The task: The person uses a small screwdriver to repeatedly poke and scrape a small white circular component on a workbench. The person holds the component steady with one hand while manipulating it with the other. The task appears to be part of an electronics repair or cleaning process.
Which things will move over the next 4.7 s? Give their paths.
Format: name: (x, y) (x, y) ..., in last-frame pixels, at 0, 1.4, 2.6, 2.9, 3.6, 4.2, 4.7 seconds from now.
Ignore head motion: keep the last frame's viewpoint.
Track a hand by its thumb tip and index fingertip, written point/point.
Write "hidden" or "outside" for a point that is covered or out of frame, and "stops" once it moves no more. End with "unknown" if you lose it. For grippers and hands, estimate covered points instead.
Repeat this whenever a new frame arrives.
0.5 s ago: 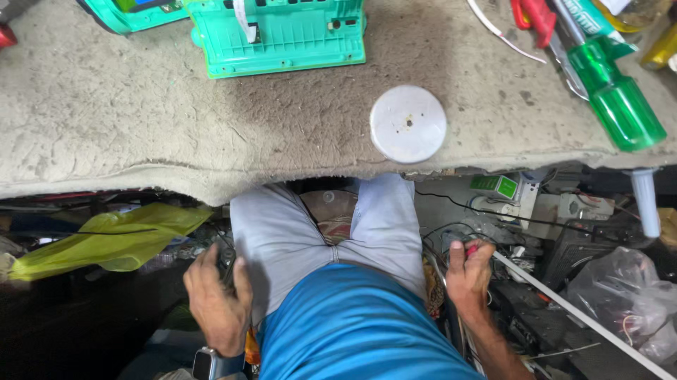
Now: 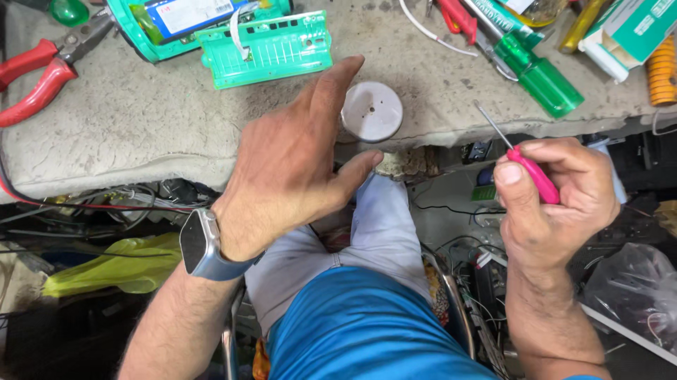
small pink-handled screwdriver: (524, 164) (483, 125) (480, 129) (480, 136) (488, 127) stops
white circular disc: (371, 111) (396, 99) (400, 101) (401, 102) (402, 99) stops
left hand: (368, 162)/(347, 59) (396, 167)/(396, 127) (387, 166)/(400, 130) (387, 166)/(401, 131) (387, 163)/(402, 128) (394, 165)/(404, 127) (402, 163)/(406, 127)
right hand: (511, 171)/(542, 159) (466, 123)/(469, 113) (463, 129)/(467, 117) (464, 129)/(469, 119) (467, 125)/(473, 115) stops

